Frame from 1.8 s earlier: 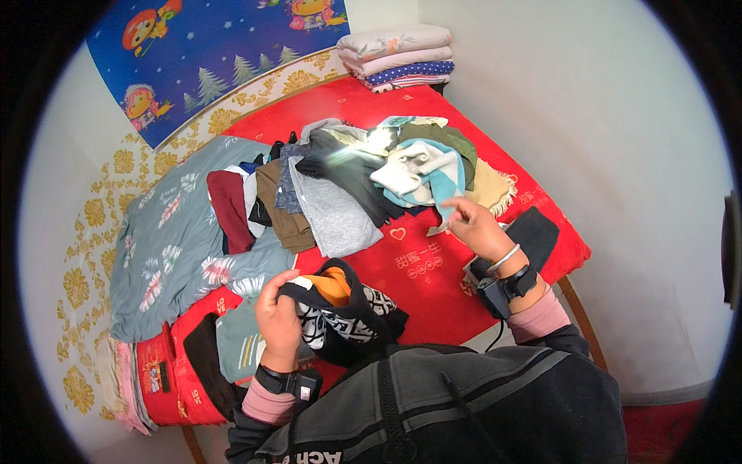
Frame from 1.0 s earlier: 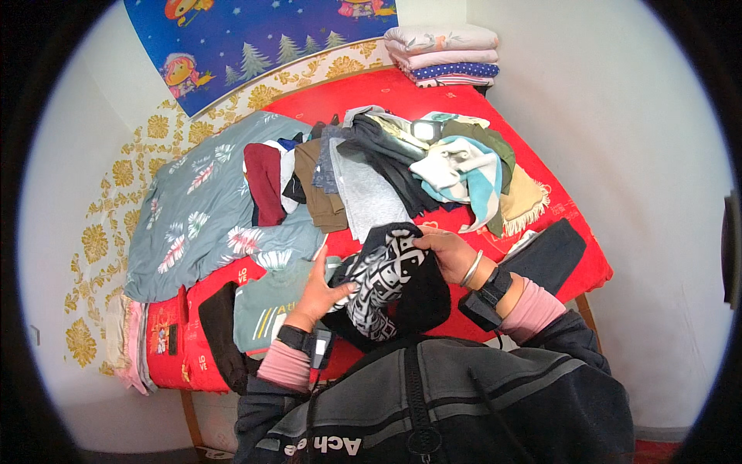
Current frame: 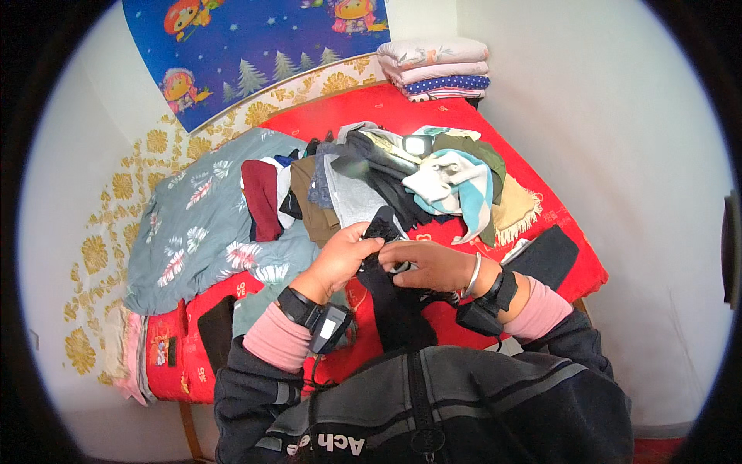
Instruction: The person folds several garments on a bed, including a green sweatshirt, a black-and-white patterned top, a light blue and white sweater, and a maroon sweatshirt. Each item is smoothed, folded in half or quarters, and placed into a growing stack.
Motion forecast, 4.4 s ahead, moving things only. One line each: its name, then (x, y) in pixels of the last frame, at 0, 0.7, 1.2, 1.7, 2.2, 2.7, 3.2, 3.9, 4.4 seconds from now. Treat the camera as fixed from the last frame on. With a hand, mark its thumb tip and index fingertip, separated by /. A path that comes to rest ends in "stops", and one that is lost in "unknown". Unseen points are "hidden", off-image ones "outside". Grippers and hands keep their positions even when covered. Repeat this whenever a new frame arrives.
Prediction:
black-and-white patterned sweater: (397, 299) (374, 276) (355, 280) (348, 278) (364, 242) (373, 225) (388, 234) (420, 279) (413, 290)
left hand: (383, 237)/(392, 233) (315, 216)/(338, 197) (310, 218)/(334, 200) (255, 214)/(275, 197) (260, 216)/(265, 210) (262, 212)/(257, 194) (268, 203)/(265, 193) (335, 243)/(329, 245) (351, 245)/(345, 238)
right hand: (401, 279)/(388, 263) (417, 259)/(394, 259) (384, 325)/(362, 304) (415, 254)/(409, 231) (455, 180)/(460, 165) (482, 145)/(489, 137) (486, 155)/(493, 149) (480, 213)/(481, 212) (449, 224)/(451, 215)

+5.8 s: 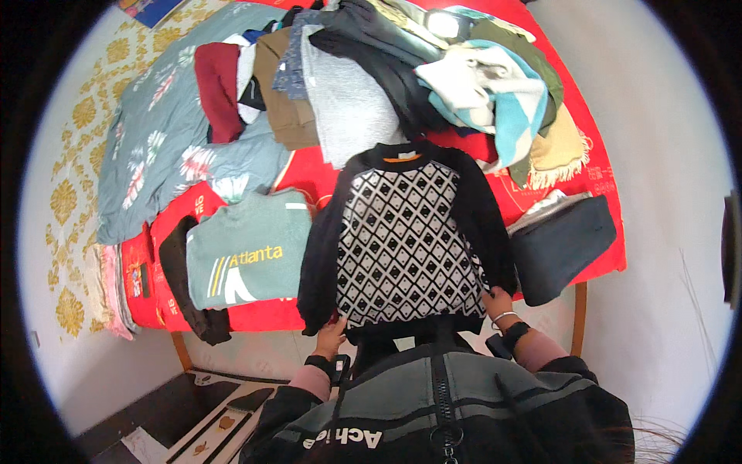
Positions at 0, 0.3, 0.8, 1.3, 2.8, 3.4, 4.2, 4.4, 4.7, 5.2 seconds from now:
black-and-white patterned sweater: (408, 244) (404, 241) (415, 241) (416, 236) (400, 222) stops
left hand: (342, 317)/(340, 315) (311, 319)/(307, 318) (347, 233)/(328, 219) (372, 221)/(335, 208) (308, 301)/(309, 296) (396, 304)/(393, 289) (399, 321)/(412, 307) (397, 319)/(406, 306) (374, 259)/(377, 265) (348, 220)/(341, 214)
right hand: (481, 293)/(489, 295) (500, 271)/(513, 254) (479, 198)/(490, 192) (480, 190)/(482, 184) (510, 269)/(513, 267) (549, 210)/(560, 217) (459, 250)/(452, 232) (467, 241)/(460, 229) (466, 240)/(472, 228) (475, 281)/(486, 262)

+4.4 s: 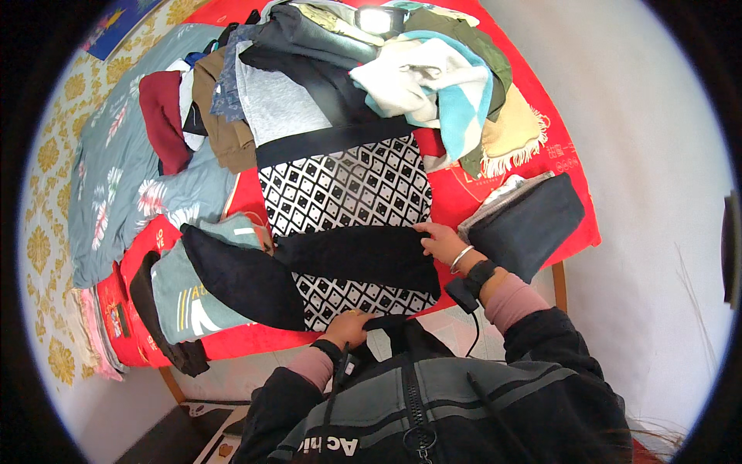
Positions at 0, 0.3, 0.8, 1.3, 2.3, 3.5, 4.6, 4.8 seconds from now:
left hand: (364, 329)/(371, 314) (332, 272)/(336, 277) (300, 235)/(293, 230) (307, 235)/(292, 238) (339, 237)/(338, 214) (351, 322)/(343, 287) (333, 298)/(327, 287) (331, 321)/(328, 308)
right hand: (423, 240)/(415, 229) (424, 239)/(428, 226) (438, 279)/(448, 258) (412, 260)/(415, 232) (410, 265)/(417, 234) (428, 223)/(401, 225) (407, 186)/(406, 187) (404, 189)/(408, 189)

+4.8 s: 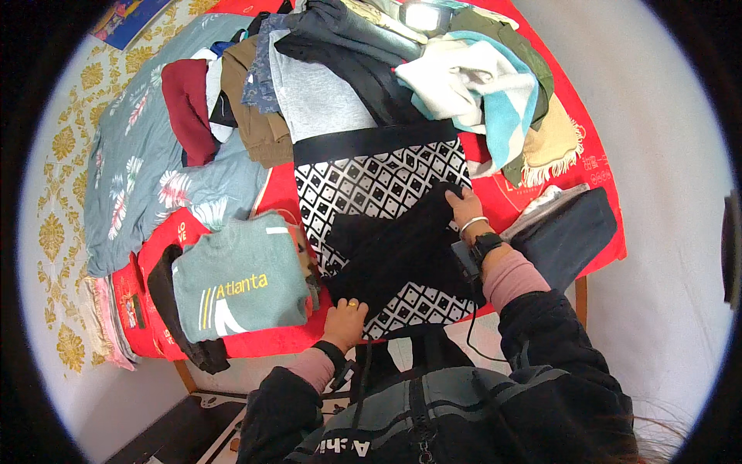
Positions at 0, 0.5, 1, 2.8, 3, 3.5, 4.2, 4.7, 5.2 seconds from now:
black-and-white patterned sweater: (388, 232) (388, 232) (389, 232) (387, 229) (388, 235) (400, 265) (401, 231) (393, 225) (392, 228)
left hand: (363, 325)/(361, 312) (355, 264)/(347, 259) (346, 263)/(339, 262) (373, 275)/(371, 251) (351, 317)/(333, 294) (352, 359)/(349, 337) (299, 211)/(311, 215) (389, 248)/(381, 222) (348, 254)/(330, 232)
right hand: (444, 193)/(447, 193) (448, 198)/(458, 194) (444, 181)/(446, 174) (419, 237)/(420, 210) (472, 260)/(480, 243) (490, 327)/(496, 306) (480, 179)/(472, 183) (400, 255)/(393, 229) (442, 235)/(446, 207)

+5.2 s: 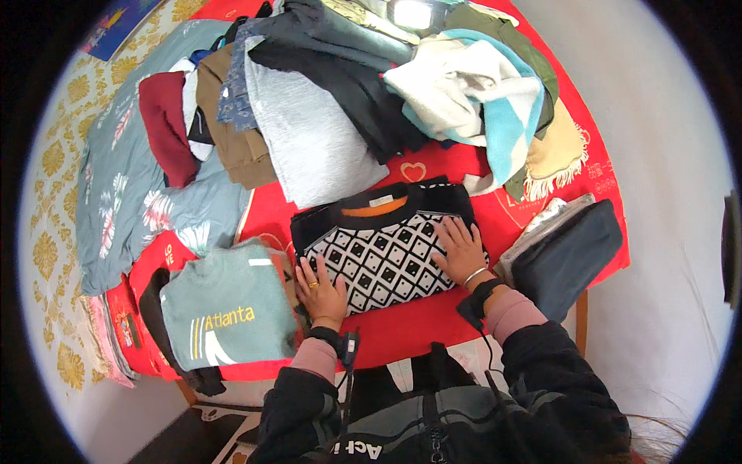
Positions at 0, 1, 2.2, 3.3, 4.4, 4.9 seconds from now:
black-and-white patterned sweater: (385, 249) (228, 301) (227, 312) (223, 308) (206, 312) (206, 312)
light blue and white sweater: (470, 90) (470, 90) (470, 90) (470, 90) (466, 97) (467, 253)
left hand: (339, 278)/(319, 256) (164, 322)/(165, 310) (220, 333)/(203, 314) (248, 315)/(234, 298) (285, 354)/(282, 346) (397, 306)/(400, 283)
right hand: (438, 255)/(442, 225) (292, 281)/(292, 253) (265, 342)/(245, 315) (367, 305)/(366, 287) (487, 131)/(488, 122) (400, 330)/(395, 304)

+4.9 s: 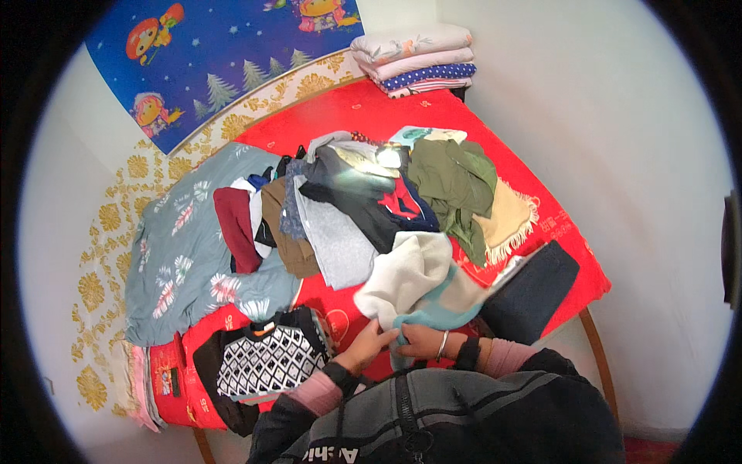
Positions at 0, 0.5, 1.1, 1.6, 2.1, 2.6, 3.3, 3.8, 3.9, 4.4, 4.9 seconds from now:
light blue and white sweater: (423, 288) (377, 322) (339, 350) (328, 357) (364, 347) (314, 345) (334, 326) (331, 375) (347, 426) (344, 397) (317, 383)
left hand: (393, 331)/(396, 321) (342, 329)/(365, 312) (341, 332)/(339, 298) (324, 326)/(321, 310) (348, 357)/(348, 331) (234, 309)/(240, 283) (261, 299)/(265, 293) (215, 391)/(263, 338) (316, 442)/(343, 366) (324, 365)/(357, 362) (280, 342)/(325, 323)
right hand: (397, 349)/(395, 336) (390, 341)/(386, 316) (378, 300)/(347, 295) (347, 333)/(334, 295) (374, 289)/(356, 279) (429, 279)/(420, 245) (409, 234)/(409, 224) (455, 302)/(439, 282) (411, 324)/(394, 308) (396, 304)/(379, 297) (353, 354)/(349, 299)

